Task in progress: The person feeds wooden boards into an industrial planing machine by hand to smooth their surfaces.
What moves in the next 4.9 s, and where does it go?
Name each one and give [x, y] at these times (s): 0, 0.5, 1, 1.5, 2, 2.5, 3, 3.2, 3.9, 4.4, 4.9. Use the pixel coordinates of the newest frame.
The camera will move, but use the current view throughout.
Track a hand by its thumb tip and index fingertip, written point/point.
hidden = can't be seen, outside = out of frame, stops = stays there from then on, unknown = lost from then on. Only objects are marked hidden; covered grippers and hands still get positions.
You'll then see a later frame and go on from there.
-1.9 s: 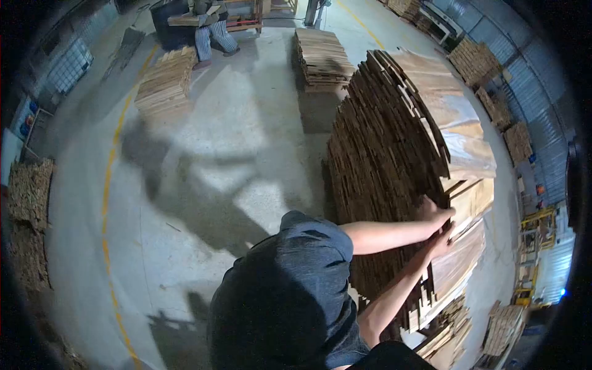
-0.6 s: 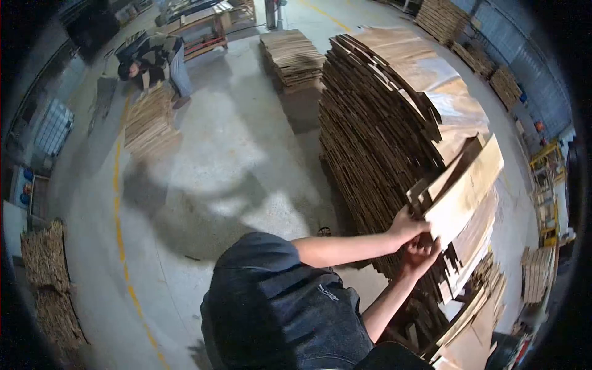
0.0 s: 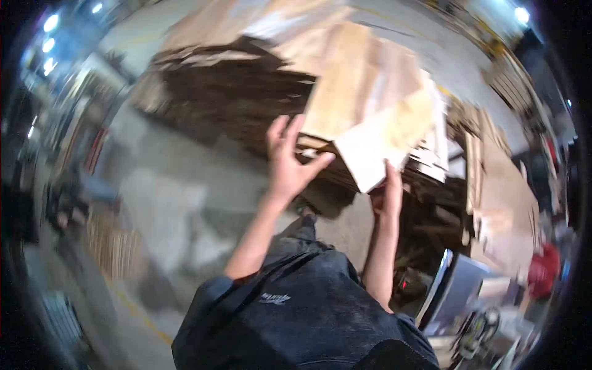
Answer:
bundle of wooden boards: [338, 83] [355, 81] [339, 94] [339, 119] [332, 151] [335, 149] [339, 167] [337, 167] [358, 142] [418, 148] [453, 186]
pale rough-edged board: [386, 137] [399, 122] [337, 93] [336, 117] [325, 150] [328, 147] [331, 168] [329, 167] [348, 140] [415, 134] [469, 180]
left hand: [328, 158]/[298, 117] [320, 126]/[306, 109] [307, 110]/[322, 106] [313, 135]/[322, 137] [275, 170]/[294, 157] [314, 134]/[310, 113] [304, 149]/[326, 144] [305, 160]/[325, 155] [322, 147]/[329, 127] [373, 148]/[371, 151] [449, 173]/[445, 182]
right hand: [385, 164]/[384, 160] [420, 153]/[411, 140] [368, 124]/[360, 126] [361, 155]/[369, 145] [389, 159]/[366, 156] [374, 135]/[367, 133] [373, 165]/[362, 165] [367, 170]/[354, 169] [390, 156]/[387, 156] [420, 173]/[414, 176] [470, 214]/[464, 214]

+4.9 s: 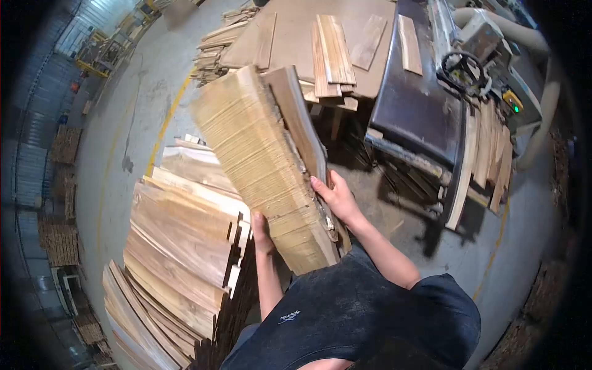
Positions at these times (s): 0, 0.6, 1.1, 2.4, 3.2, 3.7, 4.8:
bundle of wooden boards: [276, 166] [327, 49] stops
pale rough-edged board: [264, 166] hidden hidden [369, 53] [391, 71] [404, 84] [452, 128]
left hand: [256, 213]/[270, 194] [305, 66]/[303, 70] [285, 234]/[275, 234] [306, 196]/[295, 197] [349, 162]/[337, 160] [372, 138]/[368, 129] [437, 137]/[433, 127]
right hand: [312, 179]/[312, 173] [325, 58]/[328, 49] [291, 93]/[287, 74] [359, 87]/[356, 68] [408, 93]/[409, 74] [412, 129]/[419, 112] [434, 176]/[443, 164]

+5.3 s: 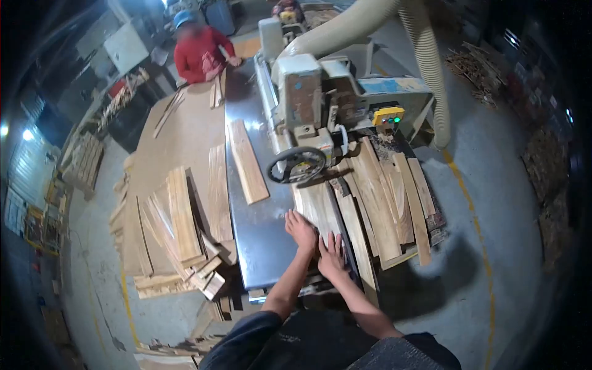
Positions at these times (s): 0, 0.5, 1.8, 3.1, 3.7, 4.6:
pale rough-edged board: [319, 211] [303, 200] hidden hidden hidden hidden
left hand: [303, 221]/[294, 213] [265, 190]/[254, 181] [270, 200]/[262, 190] stops
right hand: [322, 258]/[323, 238] [305, 223]/[312, 204] [322, 256]/[323, 247] stops

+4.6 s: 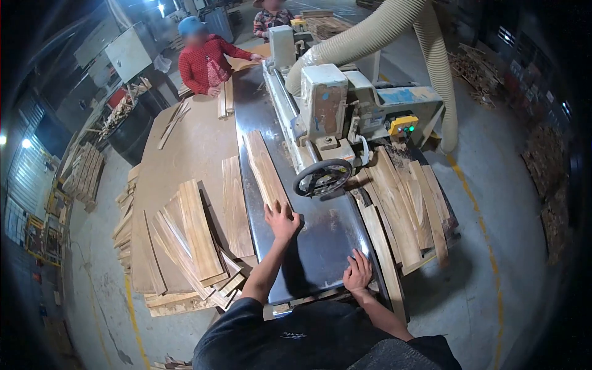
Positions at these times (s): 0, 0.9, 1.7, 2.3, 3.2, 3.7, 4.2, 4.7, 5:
pale rough-edged board: hidden [245, 80] [245, 80] [267, 163] [377, 267] [356, 237] [339, 220] [334, 207] hidden
light tan wooden board: [266, 172] [306, 231] [346, 227] [338, 206] hidden hidden hidden hidden hidden
brown board with a knot: [237, 207] [237, 207] [237, 207] [237, 207] [237, 207] [237, 207] [232, 200] [259, 235] [298, 272]
left hand: [294, 214]/[286, 202] [329, 273]/[317, 265] [351, 229]/[336, 215] [284, 188]/[265, 179] [360, 306]/[350, 284] [359, 273]/[342, 241] [251, 220]/[234, 214] [250, 247]/[270, 236] [303, 288]/[312, 283]
right hand: [351, 268]/[351, 258] [333, 286]/[332, 279] [350, 271]/[350, 255] [330, 229]/[333, 211] [364, 319]/[369, 304] [350, 288]/[364, 268] [339, 253]/[352, 236] [340, 237]/[338, 226] [330, 326]/[325, 308]

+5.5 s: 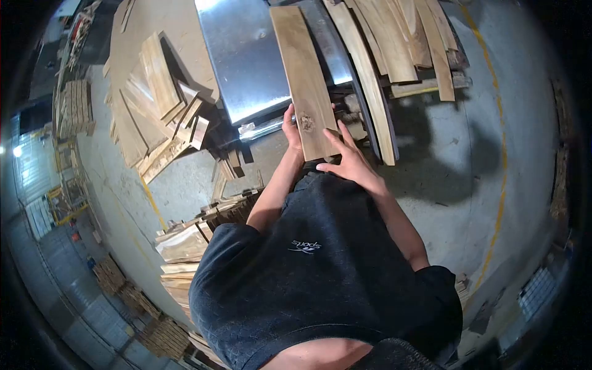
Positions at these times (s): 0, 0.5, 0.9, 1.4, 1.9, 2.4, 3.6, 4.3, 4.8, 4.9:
pale rough-edged board: [221, 35] [221, 35] [221, 35] [221, 35] [221, 35] [221, 35] [221, 35] [221, 35] [210, 28] [212, 31]
brown board with a knot: [304, 81] [312, 70] [304, 75] [294, 75] [306, 64] [309, 66] [293, 24] [284, 7] hidden hidden
long narrow wooden strip: [365, 79] [365, 79] [365, 79] [365, 79] [365, 79] [365, 79] [365, 79] [365, 79] [365, 79] [368, 58]
left hand: [293, 105]/[324, 98] [313, 98]/[316, 97] [298, 107]/[296, 96] [293, 103]/[293, 96] [316, 92]/[290, 80] unknown
right hand: [322, 164]/[327, 129] [333, 148]/[328, 131] [326, 137]/[331, 116] [323, 143]/[326, 115] [332, 121]/[339, 104] [333, 118]/[339, 100] [312, 53]/[320, 41] [290, 11]/[303, 4] [339, 89]/[339, 83] [367, 98]/[381, 88]

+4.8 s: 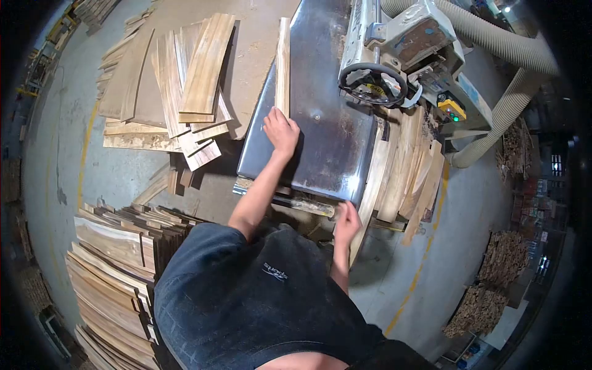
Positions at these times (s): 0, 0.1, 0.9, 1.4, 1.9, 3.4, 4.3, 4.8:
pale rough-edged board: [283, 67] [283, 71] [290, 126] [288, 125] [289, 117] [271, 27] [278, 8] [278, 8]
long narrow wooden strip: [372, 190] [374, 191] [326, 164] [294, 148] [295, 142] [304, 149] [372, 199] [379, 193]
left hand: [290, 120]/[278, 107] [281, 127]/[276, 108] [290, 198]/[282, 176] [291, 198]/[285, 173] [291, 196]/[282, 171] [265, 41]/[274, 44] [184, 77]/[161, 72] [219, 82]/[192, 72]
right hand: [346, 208]/[348, 202] [364, 229]/[377, 227] [326, 188]/[328, 184] [298, 172]/[296, 166] [291, 180]/[293, 169] [284, 209]/[290, 203] [365, 250]/[368, 250] [362, 245]/[366, 241]

